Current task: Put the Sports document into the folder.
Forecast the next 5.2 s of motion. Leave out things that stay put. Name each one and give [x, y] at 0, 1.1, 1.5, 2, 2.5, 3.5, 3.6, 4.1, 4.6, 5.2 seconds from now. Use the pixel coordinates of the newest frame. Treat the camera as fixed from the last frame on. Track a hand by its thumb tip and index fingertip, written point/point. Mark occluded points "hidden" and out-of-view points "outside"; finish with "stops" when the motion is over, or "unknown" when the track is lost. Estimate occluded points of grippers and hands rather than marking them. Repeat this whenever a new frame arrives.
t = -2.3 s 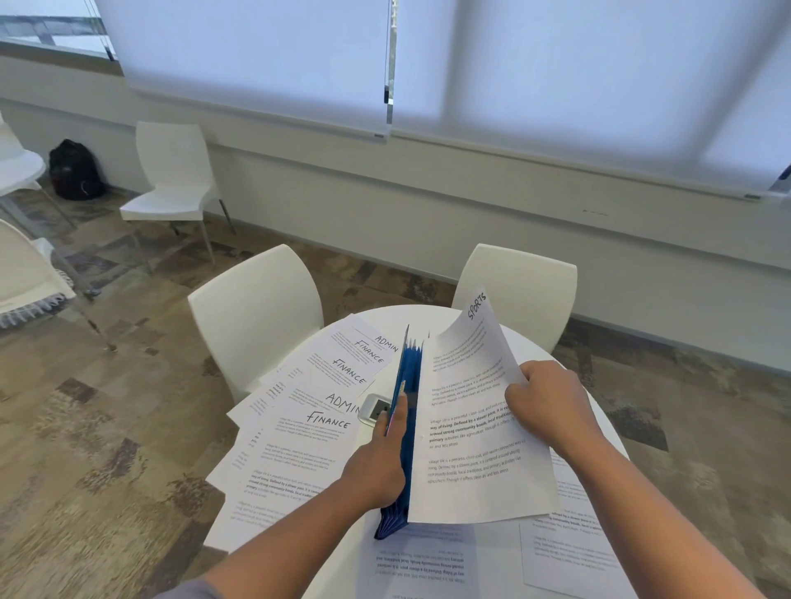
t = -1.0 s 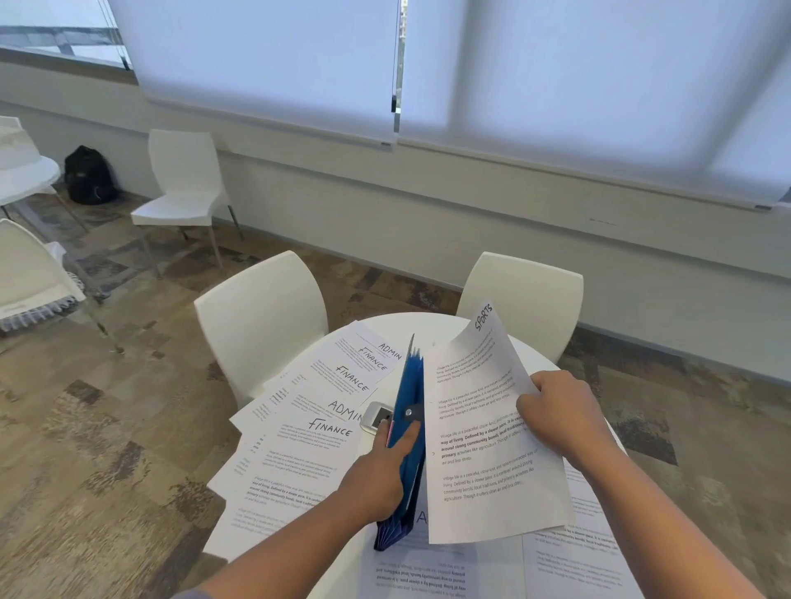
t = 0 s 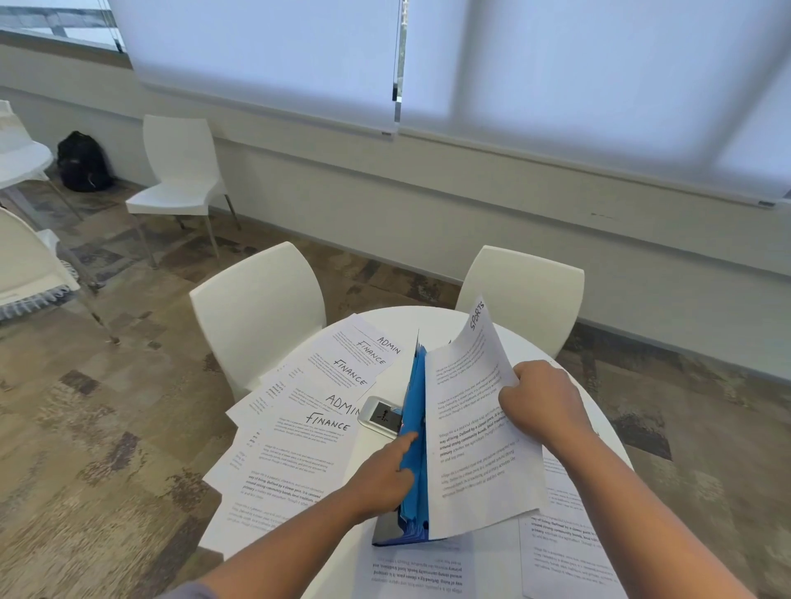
white SPORTS document: [477, 432] [437, 435] [423, 436] [419, 434] stops
left hand: [407, 470]/[413, 430] [415, 483]/[412, 430] [407, 477]/[404, 425] [402, 475]/[399, 425] [397, 474]/[396, 425] stops
right hand: [520, 396]/[521, 403] [450, 412]/[451, 418] [425, 418]/[429, 436] [421, 431]/[420, 441] [417, 426]/[413, 438] [417, 432]/[435, 431] [418, 431]/[436, 432] [426, 436]/[429, 444] stops

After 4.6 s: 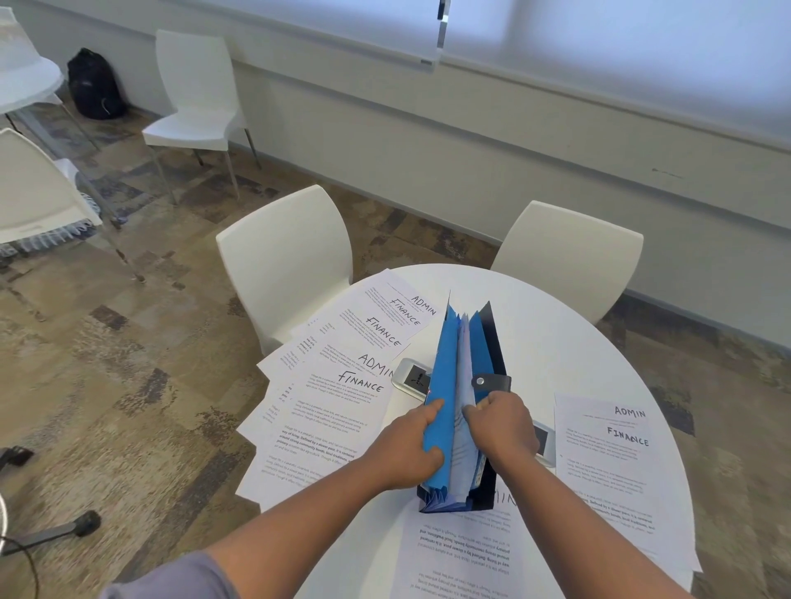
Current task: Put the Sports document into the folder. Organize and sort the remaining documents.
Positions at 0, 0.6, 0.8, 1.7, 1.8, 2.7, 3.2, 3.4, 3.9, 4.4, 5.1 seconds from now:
dark blue expanding folder: [457, 410] [456, 411] [457, 410] [454, 408] [452, 407] [459, 407] [518, 390] [501, 387] [490, 363] stops
white ADMIN sheet: [459, 552] [459, 552] [459, 552] [459, 552] [459, 552] [459, 552] [459, 552] [459, 552] [459, 552] [459, 581] [451, 580]
left hand: [440, 448]/[438, 394] [440, 448]/[438, 394] [440, 447]/[440, 394] [455, 424]/[447, 375] [452, 422]/[440, 373] [448, 428]/[451, 426] [455, 425]/[457, 423] [449, 406]/[452, 396] [443, 396]/[442, 383] [416, 512]/[410, 482] outside
right hand: [466, 403]/[474, 416] [469, 406]/[473, 417] [466, 405]/[473, 422] [464, 411]/[478, 374] [456, 409]/[477, 373] [482, 464]/[501, 390] [568, 449]/[576, 398] [553, 442]/[551, 413] [545, 449]/[547, 426] [524, 548]/[526, 526] outside

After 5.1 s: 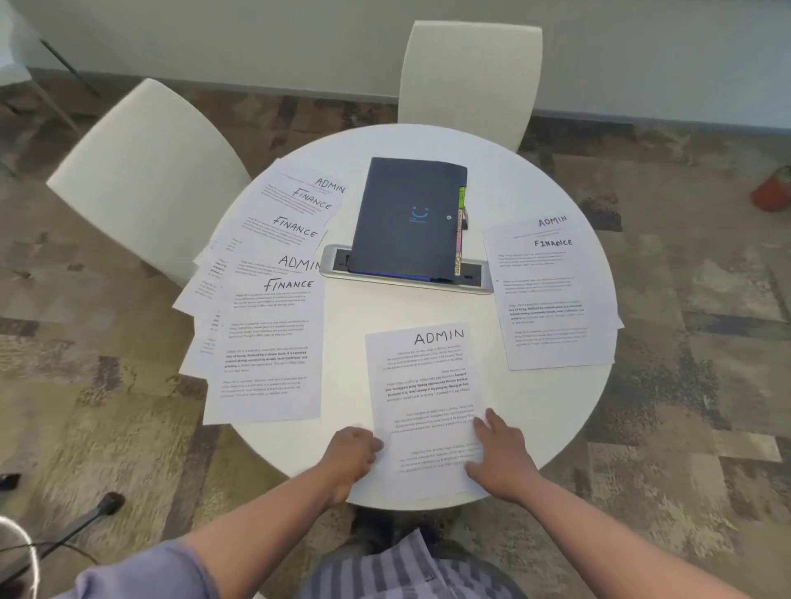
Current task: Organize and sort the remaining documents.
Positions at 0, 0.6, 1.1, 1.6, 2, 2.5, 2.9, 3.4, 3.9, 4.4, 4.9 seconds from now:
white ADMIN sheet: [426, 414] [427, 406] [390, 394] [358, 359] [349, 348] [360, 353] [380, 360] [403, 348] [424, 350] [446, 357] [438, 355]
white ADMIN sheet: [266, 267] [266, 267] [266, 267] [266, 267] [235, 291] [245, 267] [237, 264] [243, 247] [326, 312] [354, 354] [359, 382]
left hand: [381, 450]/[376, 450] [382, 449]/[396, 446] [331, 447]/[342, 441] [232, 401]/[229, 394] [195, 369]/[185, 357] [181, 341]/[188, 344] [173, 332]/[180, 352] [145, 295]/[163, 286] [241, 353]/[250, 341] [290, 410]/[287, 414] [302, 396]/[311, 391]
right hand: [466, 466]/[478, 416] [473, 447]/[483, 410] [438, 407]/[428, 404] [393, 371]/[385, 369] [368, 363]/[364, 359] [380, 372]/[375, 367] [414, 380]/[406, 376] [447, 370]/[437, 368] [438, 376]/[431, 369] [443, 387]/[434, 378] [439, 386]/[418, 385]

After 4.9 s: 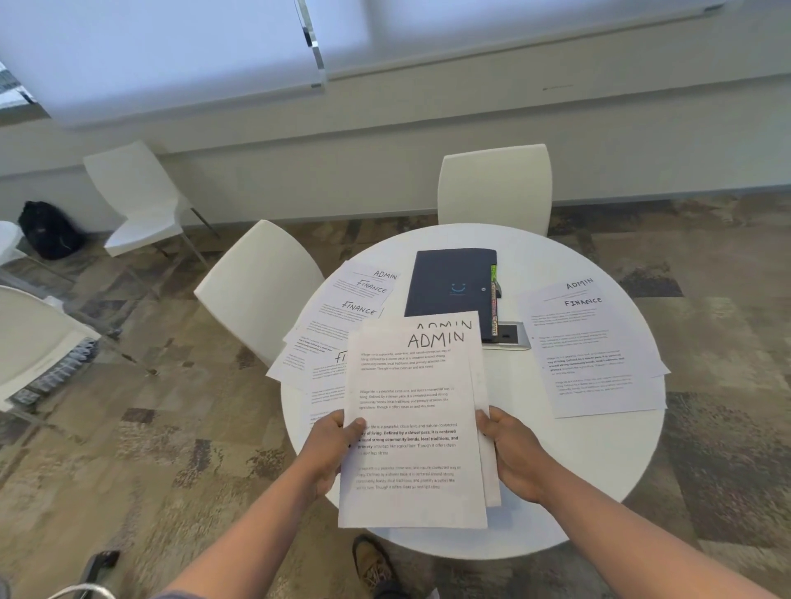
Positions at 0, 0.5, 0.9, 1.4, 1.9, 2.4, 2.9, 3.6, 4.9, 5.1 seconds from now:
white ADMIN sheet: [477, 395] [435, 316] [427, 303] [444, 307] [494, 302] [508, 313] [510, 312] [515, 304] [468, 251] [457, 246]
white ADMIN sheet: [412, 426] [425, 421] [419, 409] [433, 409] [481, 403] [506, 409] [514, 405] [520, 396] [490, 353] [487, 348]
white ADMIN sheet: [562, 289] [562, 289] [562, 289] [562, 289] [562, 289] [562, 289] [561, 292] [623, 288] [559, 277] [530, 284]
left hand: [363, 423]/[370, 422] [378, 422]/[380, 407] [373, 397]/[380, 389] [386, 389]/[394, 381] [446, 400]/[452, 393] [474, 410]/[477, 404] [484, 406]/[487, 400] [489, 398]/[492, 393] [467, 363]/[469, 354] [464, 359]/[465, 350]
right hand: [475, 414]/[459, 415] [472, 419]/[465, 409] [464, 405]/[456, 396] [473, 411]/[466, 399] [549, 395]/[545, 390] [661, 383]/[679, 373] [663, 372]/[660, 372] [706, 339]/[692, 343] [654, 323]/[647, 323] [614, 332]/[611, 333]

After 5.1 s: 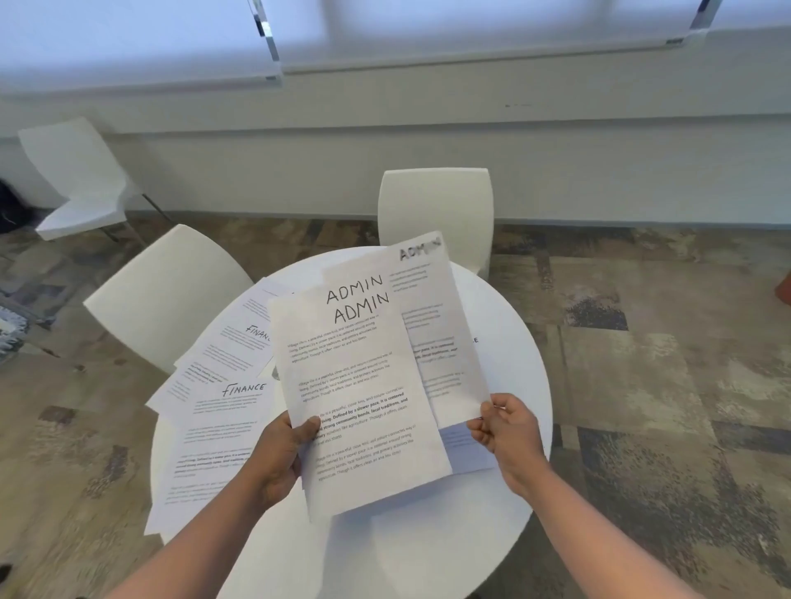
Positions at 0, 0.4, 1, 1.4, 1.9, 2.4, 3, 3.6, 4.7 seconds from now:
white ADMIN sheet: [330, 293] [338, 317] [344, 350] [325, 435] hidden hidden hidden hidden hidden
white ADMIN sheet: [358, 405] [357, 426] [342, 440] [323, 451] [296, 462] [304, 468] [326, 477] [302, 470] [254, 393]
white ADMIN sheet: [426, 331] [377, 310] [350, 330] [345, 418] hidden hidden hidden hidden hidden
left hand: [317, 424]/[324, 411] [310, 442]/[314, 425] [295, 462]/[300, 443] [270, 468]/[281, 442] [254, 463]/[258, 450] [260, 468]/[274, 446] [271, 496]/[288, 479] [245, 484]/[261, 476] [160, 379]/[163, 371]
right hand: [482, 406]/[478, 407] [435, 436]/[430, 440] [395, 430]/[383, 416] [368, 460]/[354, 442] [345, 473]/[334, 455] [341, 482]/[333, 463] [369, 493]/[355, 473] [335, 495]/[327, 479] [272, 416]/[270, 406]

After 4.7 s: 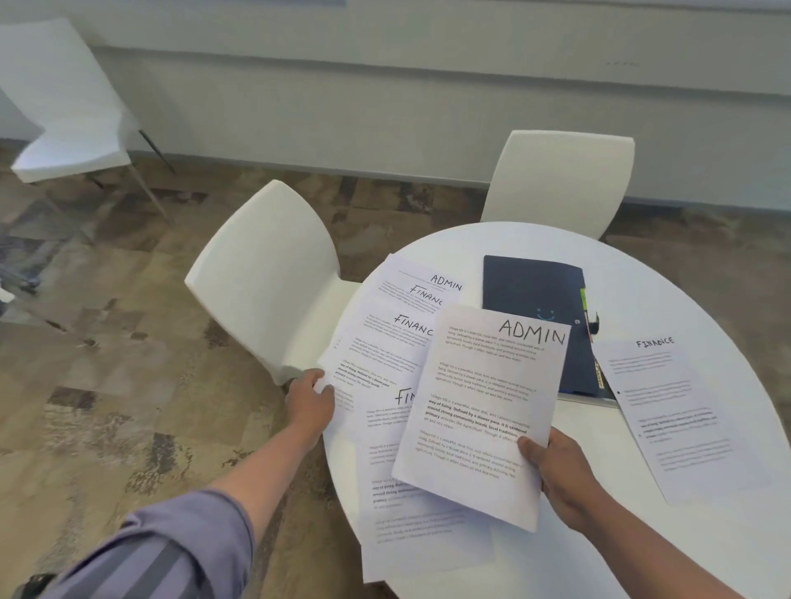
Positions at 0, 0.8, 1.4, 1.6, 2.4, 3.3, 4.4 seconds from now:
white ADMIN sheet: [482, 411] [487, 415] [490, 414] [493, 414] [501, 428] [501, 432] [540, 420]
white ADMIN sheet: [424, 274] [424, 274] [424, 274] [424, 274] [424, 274] [388, 310] [413, 254]
white FINANCE sheet: [398, 300] [397, 301] [410, 288] [392, 281] [381, 339] [405, 329] [405, 329]
left hand: [328, 387]/[323, 375] [335, 349]/[334, 354] [339, 315]/[354, 316] [330, 308]/[346, 307] [338, 360]/[333, 372] [340, 345]/[330, 349] [376, 249]/[380, 250]
right hand: [523, 443]/[515, 429] [526, 448]/[518, 431] [531, 449]/[521, 434] [535, 449]/[526, 433] [540, 464]/[531, 447] [537, 473]/[529, 458] [580, 460]/[571, 445]

